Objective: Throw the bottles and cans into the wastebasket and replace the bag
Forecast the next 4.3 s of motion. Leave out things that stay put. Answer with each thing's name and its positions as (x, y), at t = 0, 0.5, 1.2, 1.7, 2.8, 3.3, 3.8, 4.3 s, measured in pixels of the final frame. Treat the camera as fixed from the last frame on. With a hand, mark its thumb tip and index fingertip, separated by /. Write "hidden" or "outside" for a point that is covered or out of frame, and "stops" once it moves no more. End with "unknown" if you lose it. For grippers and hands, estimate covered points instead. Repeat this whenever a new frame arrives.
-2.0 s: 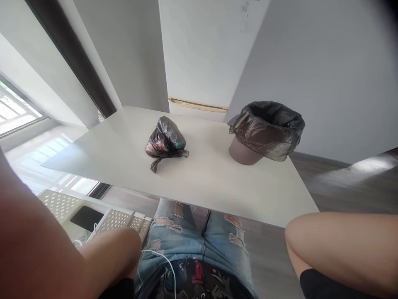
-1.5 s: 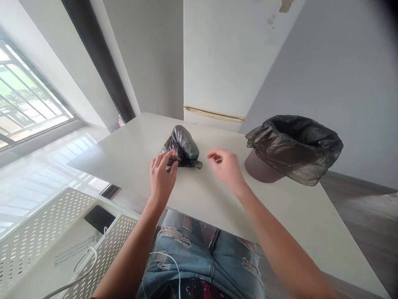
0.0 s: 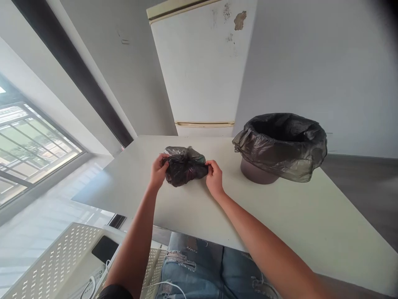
black plastic bag: (185, 166) (185, 168) (189, 163) (183, 165) (188, 168) (190, 174) (193, 177) (191, 181)
clear bottle with teal cap: hidden hidden hidden (201, 167) hidden (193, 173) (194, 167) (196, 161)
left hand: (169, 162)/(169, 159) (179, 162)/(179, 161) (171, 152)/(173, 155) (149, 147)/(152, 152) unknown
right hand: (210, 167)/(204, 167) (196, 173)/(190, 172) (209, 171)/(202, 160) (209, 166)/(209, 157) (203, 176)/(192, 176) (199, 177)/(189, 172) unknown

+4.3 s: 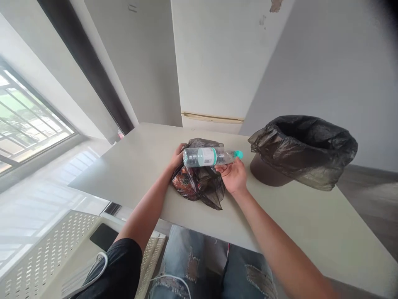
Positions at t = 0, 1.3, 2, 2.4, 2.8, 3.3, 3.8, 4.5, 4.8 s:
black plastic bag: (198, 176) (197, 168) (197, 172) (201, 175) (201, 175) (201, 175) (201, 175) (201, 175) (203, 179)
clear bottle with teal cap: (210, 157) (156, 124) (149, 134) (146, 134) stops
clear bottle with teal cap: hidden (210, 164) (214, 172) (228, 165) (233, 180) (223, 181) (218, 178) (165, 161) (123, 160)
left hand: (188, 149)/(188, 146) (155, 139)/(166, 132) (160, 146)/(147, 139) (156, 146)/(142, 139) (155, 145)/(141, 138) (157, 149)/(140, 146) (148, 155)/(141, 145) (173, 172)/(161, 160) (136, 162)/(122, 159)
right hand: (235, 156)/(225, 156) (216, 165)/(215, 171) (224, 174)/(207, 170) (238, 163)/(232, 156) (248, 152)/(230, 158) (233, 160)/(222, 158) (232, 167)/(219, 155) (220, 175)/(216, 185) (214, 176)/(210, 177)

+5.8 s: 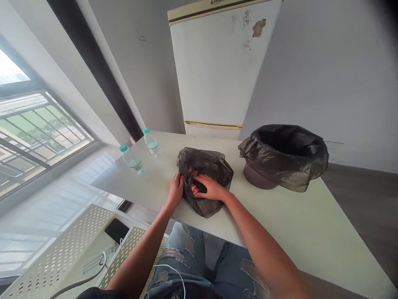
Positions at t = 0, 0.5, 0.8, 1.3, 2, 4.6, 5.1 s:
black plastic bag: (204, 178) (209, 173) (215, 180) (215, 180) (210, 179) hidden (211, 187)
orange soda can: (195, 189) (203, 179) (211, 168) (198, 172) (171, 153) stops
orange soda can: hidden hidden hidden hidden hidden (191, 156) (154, 170)
left hand: (182, 176)/(185, 177) (182, 172)/(185, 173) (175, 173)/(175, 165) (196, 173)/(191, 167) (179, 155)/(171, 150) unknown
right hand: (194, 196)/(190, 177) (208, 180)/(201, 170) (224, 167)/(209, 161) (215, 184)/(202, 167) (204, 177)/(202, 172) (182, 145)/(196, 142) (145, 167)/(152, 162)

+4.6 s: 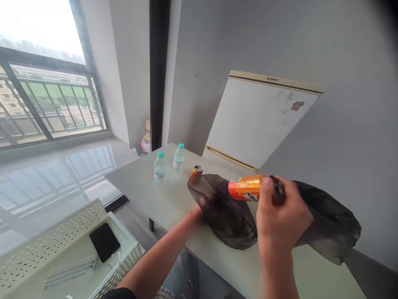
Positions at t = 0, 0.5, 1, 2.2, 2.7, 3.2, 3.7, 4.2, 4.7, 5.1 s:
black plastic bag: hidden (244, 224) (244, 223) (243, 226) (230, 246) (229, 235) (238, 239) (247, 234) (235, 226) (241, 233)
orange soda can: (250, 189) (179, 183) stops
right hand: (263, 179)/(267, 179) (176, 177)/(181, 175) (217, 194)/(217, 187) (266, 265)/(255, 254) (265, 244)/(253, 235) (267, 256)/(263, 260) (256, 253)/(254, 234) (276, 253)/(272, 232) (260, 249)/(254, 231) (261, 250)/(256, 231)

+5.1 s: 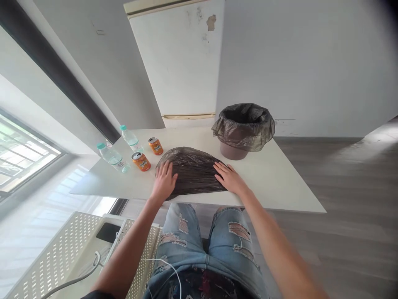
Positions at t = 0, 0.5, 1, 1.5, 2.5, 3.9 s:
black plastic bag: (188, 171) (189, 170) (190, 171) (199, 170) (186, 184) (188, 177)
left hand: (178, 173)/(175, 162) (203, 162)/(202, 154) (179, 155)/(178, 152) (196, 210)/(196, 190) (172, 191)/(173, 188) (165, 188)/(167, 184)
right hand: (216, 174)/(213, 163) (218, 172)/(215, 162) (218, 172)/(216, 162) (214, 194)/(223, 181) (211, 180)/(209, 181) (196, 182)/(191, 171)

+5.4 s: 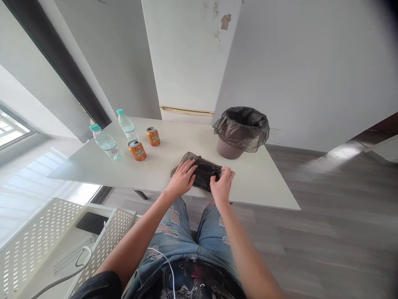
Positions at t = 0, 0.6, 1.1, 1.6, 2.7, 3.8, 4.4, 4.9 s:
black plastic bag: (200, 172) (197, 171) (198, 178) (201, 175) (197, 173) (196, 180) (195, 174) (193, 170)
left hand: (193, 175)/(198, 167) (199, 180)/(199, 166) (188, 198)/(193, 187) (191, 169)/(191, 166) (200, 176)/(203, 165) (186, 194)/(195, 190) (189, 169)/(188, 163) (194, 176)/(195, 165)
right hand: (215, 176)/(217, 169) (199, 186)/(202, 170) (208, 200)/(203, 189) (212, 171)/(211, 171) (202, 174)/(202, 165) (207, 198)/(198, 191) (203, 171)/(206, 165) (195, 174)/(196, 164)

